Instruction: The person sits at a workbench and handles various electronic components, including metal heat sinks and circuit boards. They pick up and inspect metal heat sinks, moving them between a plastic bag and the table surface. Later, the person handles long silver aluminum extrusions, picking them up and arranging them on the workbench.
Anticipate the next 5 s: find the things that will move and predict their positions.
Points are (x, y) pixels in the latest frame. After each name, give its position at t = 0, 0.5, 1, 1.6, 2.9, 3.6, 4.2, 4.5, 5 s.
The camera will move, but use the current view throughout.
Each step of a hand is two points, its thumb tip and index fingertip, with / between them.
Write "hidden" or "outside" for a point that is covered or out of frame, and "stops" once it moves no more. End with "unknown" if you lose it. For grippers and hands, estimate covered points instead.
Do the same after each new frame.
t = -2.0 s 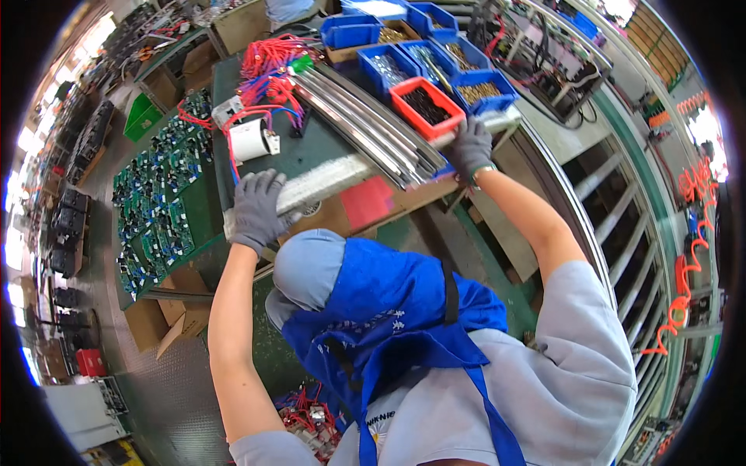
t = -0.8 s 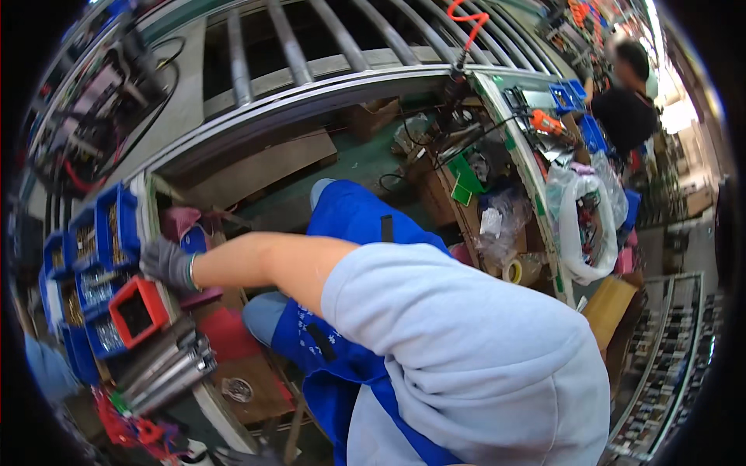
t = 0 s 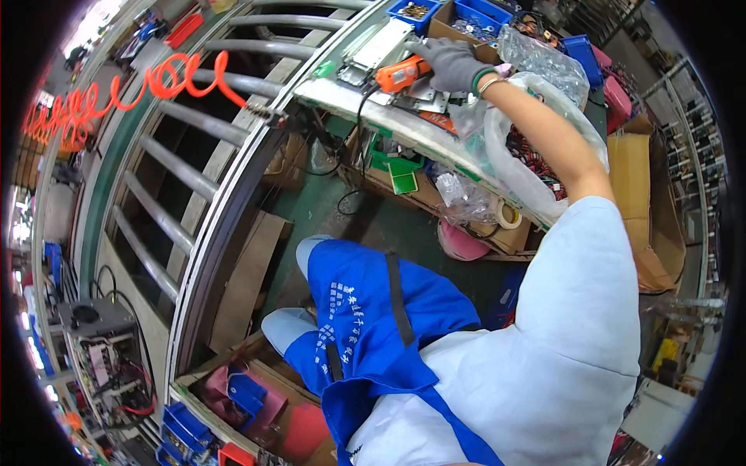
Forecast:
orange electric screwdriver: (410, 72) (459, 107) (548, 146) (538, 141) (574, 143) stops
white plastic bag of wired components: (539, 146) (539, 146) (539, 146) (539, 146) (559, 157) (552, 157) stops
silver metal plate: hidden hidden hidden hidden hidden (386, 42) (403, 45) (412, 50) (453, 32)
silver metal plate: hidden hidden hidden hidden hidden hidden (365, 55) (365, 55) (380, 52)
left hand: (314, 377)/(307, 378) (305, 390)/(310, 397) (267, 243)/(271, 252) (418, 115)/(413, 89) (403, 70)/(391, 50) (367, 53)/(347, 54) (403, 68)/(395, 50) (365, 70)/(342, 65) (384, 65)/(362, 66)
right hand: (427, 85)/(414, 45) (455, 91)/(427, 61) (557, 139)/(544, 112) (540, 133)/(536, 107) (485, 144)/(492, 144) (439, 85)/(468, 67) (406, 44)/(410, 52) (406, 43)/(407, 48) (454, 30)/(458, 29)

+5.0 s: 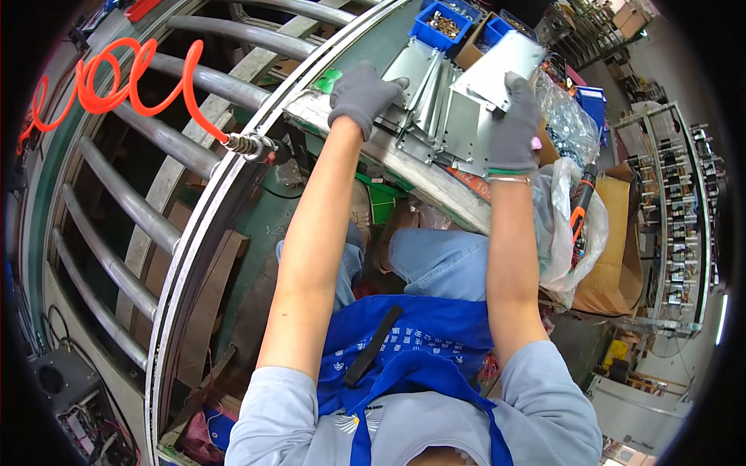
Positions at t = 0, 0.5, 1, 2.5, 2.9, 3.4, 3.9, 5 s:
silver metal plate: (499, 70) (499, 109) (551, 133) hidden hidden hidden hidden hidden
silver metal plate: (410, 72) (446, 70) (480, 94) (389, 84) (385, 83) (394, 77) (406, 77) (403, 78)
bunch of silver metal plates: hidden (463, 122) (502, 143) (436, 107) (437, 105) (435, 104) (436, 104) (430, 89)
left hand: (403, 85)/(370, 78) (440, 104)/(422, 93) (475, 112)/(475, 111) (359, 119)/(365, 79) (351, 109)/(355, 74) (399, 111)/(366, 71) (393, 106)/(370, 74) (416, 142)/(389, 82)
right hand: (511, 75)/(511, 72) (496, 137)/(509, 114) (543, 154)/(545, 142) (431, 114)/(431, 107) (434, 112)/(433, 106) (431, 111)/(430, 107) (430, 110)/(430, 105) (419, 95)/(423, 95)

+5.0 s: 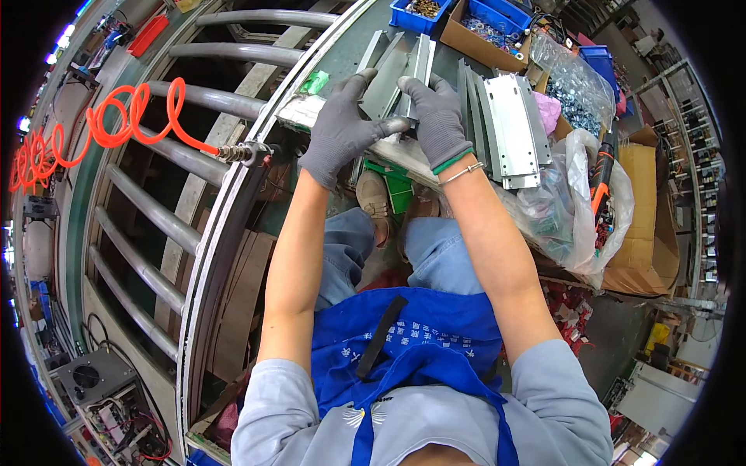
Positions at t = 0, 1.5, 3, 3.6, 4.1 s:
silver metal plate: (375, 68) (346, 58) (367, 71) stops
bunch of silver metal plates: (414, 72) (400, 60) (439, 88) stops
silver metal plate: hidden hidden (461, 96) (477, 104) (426, 77)
silver metal plate: (514, 126) (514, 126) (521, 111) (518, 108) (530, 100)
left hand: (404, 127)/(370, 74) (362, 95)/(331, 60) (467, 140)/(439, 119) (488, 133)/(471, 141) (424, 103)/(415, 110)
right hand: (402, 80)/(410, 80) (374, 67)/(370, 75) (471, 121)/(492, 106) (519, 126)/(532, 103) (526, 136)/(533, 105)

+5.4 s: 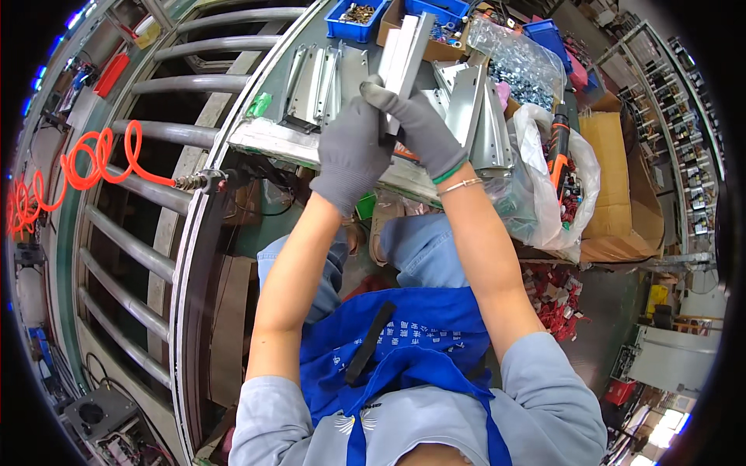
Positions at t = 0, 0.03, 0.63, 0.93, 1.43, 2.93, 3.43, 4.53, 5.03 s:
silver metal plate: (303, 86) (303, 86) (298, 68) (291, 88) stops
silver metal plate: (394, 64) (396, 63) (345, 84) (345, 84) (346, 75) (374, 48) (330, 77) (315, 84) (315, 84)
silver metal plate: (410, 64) (414, 63) (426, 76) (400, 81) (400, 75) (393, 97) (393, 97) hidden hidden
silver metal plate: hidden hidden hidden hidden (468, 112) (473, 109) (455, 70) (384, 65) hidden
silver metal plate: hidden hidden hidden hidden hidden hidden hidden (474, 95) (381, 57)
left hand: (395, 132)/(372, 77) (395, 135)/(377, 80) (317, 96)/(307, 71) (322, 99)/(309, 77) (361, 118)/(353, 99) (350, 79)/(349, 56) (321, 80)/(301, 64) (415, 127)/(428, 104) (399, 141)/(406, 125)
right hand: (383, 86)/(377, 79) (385, 86)/(378, 80) (408, 82)/(396, 87) (403, 70)/(387, 91) (390, 77)/(399, 93) (478, 108)/(489, 95) (451, 69)/(471, 49) (482, 95)/(486, 74) (372, 32)/(377, 14)

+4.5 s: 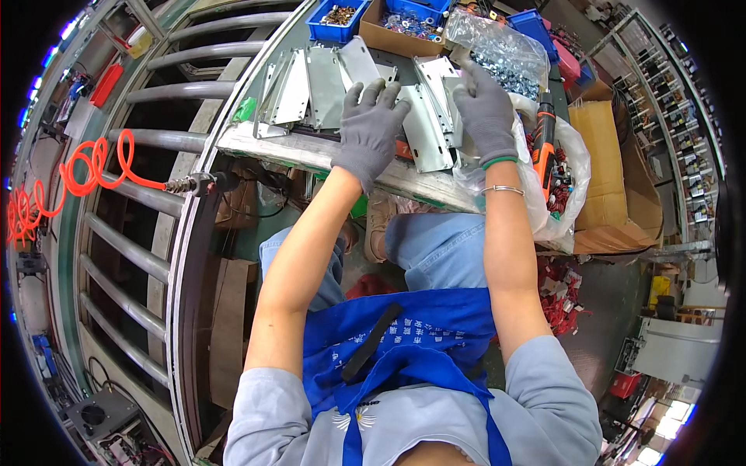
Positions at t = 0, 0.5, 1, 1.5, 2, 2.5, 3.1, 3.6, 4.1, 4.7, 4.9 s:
silver metal plate: (449, 87) (352, 58) (291, 88) stops
silver metal plate: hidden hidden (443, 81) (441, 85) (354, 68) (340, 80) (340, 80) (340, 80) hidden hidden hidden
silver metal plate: hidden hidden (421, 126) (421, 126) (421, 126) (410, 129) (416, 104) (299, 89) (288, 91) stops
silver metal plate: hidden hidden hidden hidden hidden hidden hidden hidden hidden (436, 56) (389, 81)
left hand: (395, 124)/(407, 99) (381, 138)/(387, 122) (386, 134)/(387, 118) (386, 139)/(388, 124) (391, 142)/(391, 122) (388, 140)/(393, 111) (386, 141)/(388, 128) (387, 139)/(389, 124) (389, 140)/(386, 128) (388, 140)/(387, 121) (394, 130)/(387, 92)
right hand: (461, 88)/(464, 66) (346, 33)/(351, 15) (441, 82)/(459, 64) (447, 99)/(452, 86) (333, 29)/(345, 21) (409, 123)/(433, 123) (447, 113)/(459, 119) (335, 79)/(357, 70) (436, 81)/(456, 87) (433, 62)/(446, 66) (390, 78)/(401, 80)

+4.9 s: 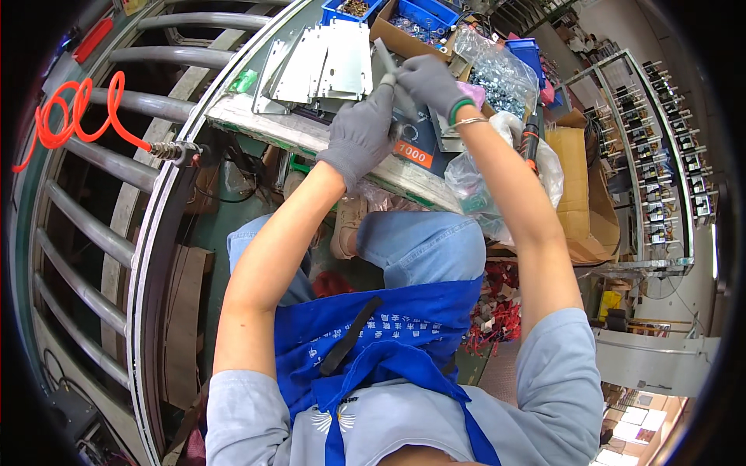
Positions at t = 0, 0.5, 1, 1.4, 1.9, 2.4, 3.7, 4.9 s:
silver metal plate: (442, 105) (439, 99) (422, 65) (400, 102) (400, 102) (400, 102) (400, 102) hidden
silver metal plate: hidden hidden hidden (435, 96) (454, 78) (422, 62) (385, 74) (385, 74)
silver metal plate: hidden hidden hidden hidden (441, 109) (441, 109) (422, 70) (407, 86)
left hand: (392, 127)/(393, 89) (388, 129)/(389, 105) (387, 127)/(391, 82) (376, 135)/(396, 106) (376, 134)/(394, 111) (376, 133)/(394, 111) (386, 129)/(386, 123) (414, 137)/(411, 116)
right hand: (394, 76)/(402, 81) (427, 100)/(438, 102) (422, 68)/(424, 75) (425, 111)/(439, 113) (457, 79)/(456, 88) (429, 71)/(431, 77) (430, 81)/(440, 86) (466, 123)/(466, 113)

